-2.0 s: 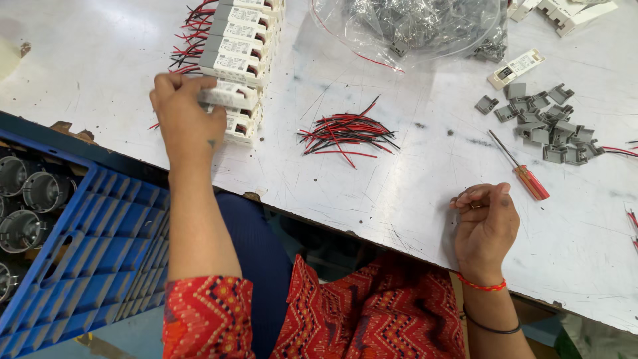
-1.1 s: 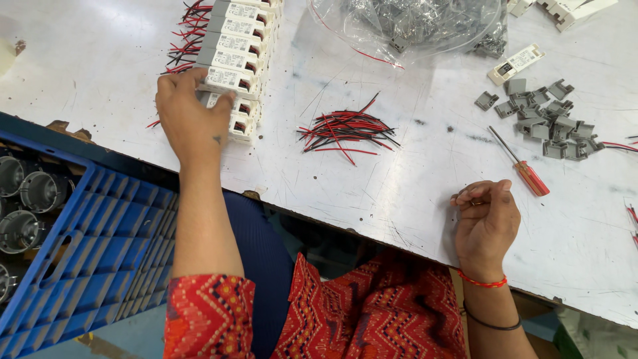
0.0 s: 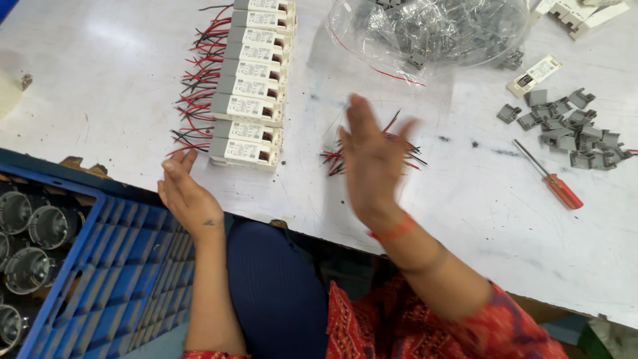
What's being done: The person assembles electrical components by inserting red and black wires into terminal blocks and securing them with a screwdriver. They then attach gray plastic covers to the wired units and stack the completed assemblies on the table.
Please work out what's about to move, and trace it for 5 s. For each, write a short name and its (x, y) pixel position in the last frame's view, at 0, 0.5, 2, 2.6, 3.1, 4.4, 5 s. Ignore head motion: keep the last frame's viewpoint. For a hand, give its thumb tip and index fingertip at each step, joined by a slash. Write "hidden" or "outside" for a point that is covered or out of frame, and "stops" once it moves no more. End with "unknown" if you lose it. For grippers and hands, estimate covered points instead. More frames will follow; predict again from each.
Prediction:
left hand: (171, 165)/(185, 151) (194, 163)/(195, 151) (196, 158)/(195, 146) (196, 156)/(191, 148) (165, 141)/(167, 131) (573, 170)/(526, 187) (569, 170)/(532, 188)
right hand: (413, 128)/(360, 101) (292, 89)/(297, 80) (316, 12)/(311, 10) (369, 26)/(343, 31) (562, 238)/(512, 224) (608, 49)/(614, 15) (577, 44)/(558, 6)

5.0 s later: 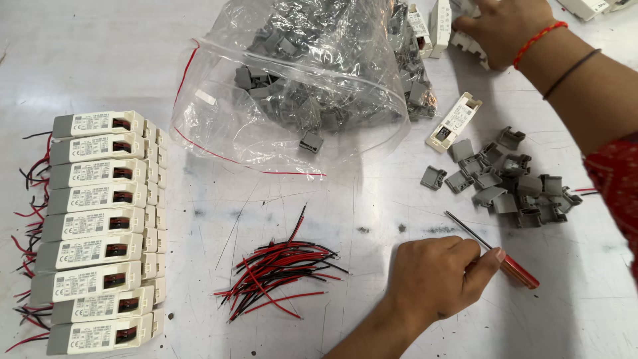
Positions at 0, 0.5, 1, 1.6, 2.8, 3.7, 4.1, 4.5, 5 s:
white LED driver unit: hidden hidden (603, 96) outside (424, 343) outside outside outside outside
white LED driver unit: hidden hidden hidden (419, 348) (404, 323) (418, 329) (418, 335) outside (413, 352)
white LED driver unit: hidden hidden outside (460, 357) (429, 351) (429, 351) (429, 351) (429, 351) (423, 337)
white LED driver unit: hidden (501, 23) outside (410, 279) (393, 253) (393, 253) (393, 253) (393, 253) (391, 271)
white LED driver unit: hidden hidden outside outside outside (499, 324) (493, 323) outside (388, 263)
left hand: (499, 254)/(466, 275) (503, 250)/(470, 271) (506, 250)/(470, 274) (359, 274)/(358, 252) (383, 311)/(383, 295) outside outside/(411, 338) outside/(400, 355) outside/(402, 345)
right hand: (489, 61)/(455, 26) (521, 94)/(532, 13) (609, 96)/outside outside/(465, 286) (461, 334)/(459, 302) (494, 301)/(502, 269) (487, 301)/(494, 270) (461, 337)/(461, 310) (433, 237)/(410, 213)

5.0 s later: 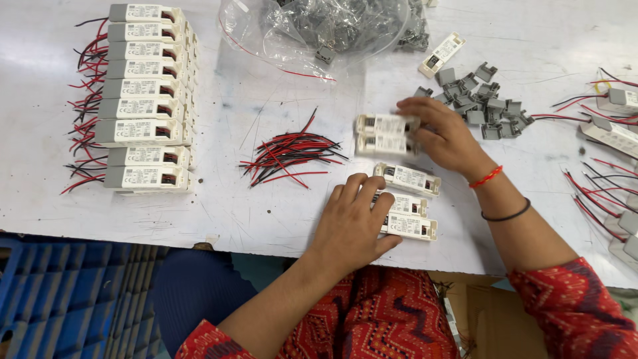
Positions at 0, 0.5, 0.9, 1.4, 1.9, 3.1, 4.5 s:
red-handled screwdriver: (462, 149) (462, 149) (462, 149) (462, 149) (462, 149) (462, 149) (496, 201)
white LED driver unit: (396, 204) (396, 202) (413, 205) (394, 209) stops
white LED driver unit: (407, 179) (409, 185) (413, 185) (392, 190) stops
white LED driver unit: (385, 146) (394, 163) (411, 165) (390, 171) stops
white LED driver unit: (386, 125) (389, 144) (402, 146) (387, 153) stops
white LED driver unit: (442, 54) (442, 54) (442, 54) (438, 60) (398, 110) (382, 136) (382, 136)
left hand: (395, 242)/(388, 200) (393, 159)/(363, 107) (440, 208)/(397, 151) (400, 159)/(364, 118) (340, 189)/(341, 166) (366, 185)/(353, 145) (372, 227)/(367, 225)
right hand: (419, 133)/(403, 111) (513, 162)/(458, 139) (487, 158)/(429, 138) (456, 63)/(430, 44) (408, 125)/(395, 101) (494, 158)/(434, 136) (525, 201)/(546, 184)

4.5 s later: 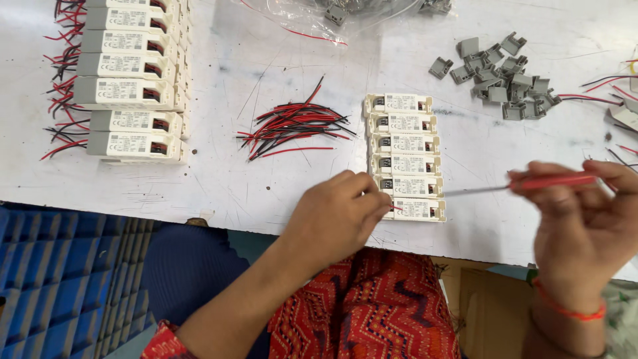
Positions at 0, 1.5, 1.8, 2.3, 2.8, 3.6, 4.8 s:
red-handled screwdriver: (518, 185) (462, 190) (455, 180) (442, 178) (436, 178) (466, 169) (443, 204)
short red wire: (393, 207) (354, 209) stops
short red wire: hidden hidden hidden (383, 189) (381, 190) (360, 178) (360, 178)
left hand: (383, 208)/(378, 205) (328, 159)/(324, 148) (311, 158)/(313, 154) (368, 198)/(368, 192) (369, 198)/(365, 198) (325, 144)/(324, 135) (380, 216)/(380, 209)
right hand: (554, 188)/(581, 170) (480, 196)/(518, 160) (471, 181)/(509, 150) (454, 178)/(484, 146) (444, 181)/(469, 144) (480, 169)/(519, 140) (449, 213)/(475, 179)

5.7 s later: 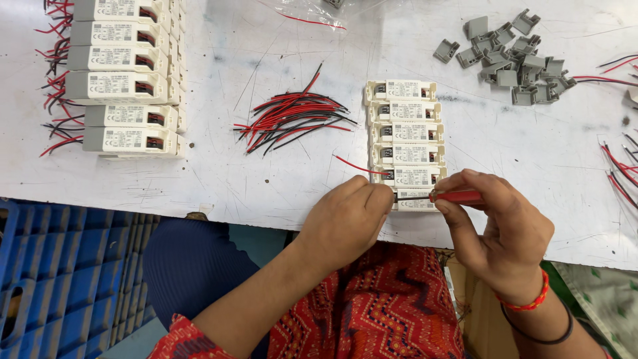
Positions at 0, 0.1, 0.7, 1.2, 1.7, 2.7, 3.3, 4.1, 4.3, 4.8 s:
red-handled screwdriver: (439, 197) (437, 195) (463, 174) (460, 172) (444, 163) (432, 169) (454, 157) (439, 135) (435, 136) (428, 136)
short black wire: (391, 200) (391, 200) (345, 189) stops
short black wire: hidden hidden hidden (344, 115) (387, 173) (387, 175) (353, 183) stops
left hand: (380, 206)/(378, 206) (380, 203)/(379, 203) (323, 115)/(325, 101) (345, 98)/(345, 94) (375, 184)/(379, 178) (377, 184)/(377, 177) (319, 122)/(311, 111) (371, 151)/(363, 152) (370, 150)/(361, 154) (370, 159)/(362, 162)
right hand: (442, 198)/(468, 164) (441, 198)/(466, 164) (479, 178)/(517, 145) (476, 175)/(513, 143) (456, 167)/(489, 130) (438, 168)/(458, 139) (470, 157)/(504, 125) (448, 133)/(478, 93) (441, 132)/(468, 93) (433, 135)/(455, 99)

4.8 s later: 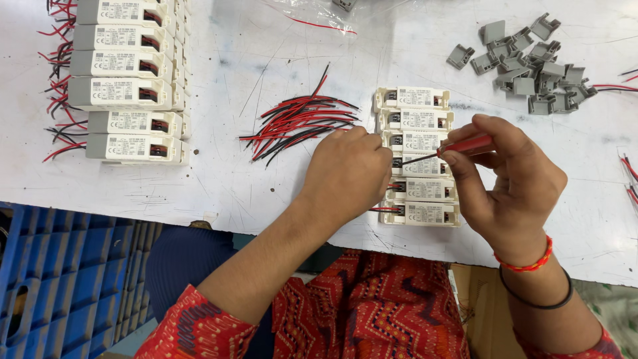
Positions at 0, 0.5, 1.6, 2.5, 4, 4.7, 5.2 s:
red-handled screwdriver: (446, 152) (447, 147) (471, 134) (447, 127) (460, 126) (461, 123) (457, 95)
short black wire: (393, 163) (359, 171) stops
short black wire: hidden hidden hidden hidden hidden (385, 133) (387, 115)
left hand: (381, 169)/(373, 172) (360, 153)/(361, 156) (375, 137)/(371, 136) (383, 139)/(377, 142) (316, 117)/(316, 122) (377, 130)/(369, 130) (379, 112)/(370, 116)
right hand: (450, 149)/(477, 115) (460, 146)/(492, 108) (483, 131)/(526, 102) (451, 122)/(477, 87) (473, 122)/(509, 87) (472, 119)/(509, 86) (468, 94)/(502, 58)

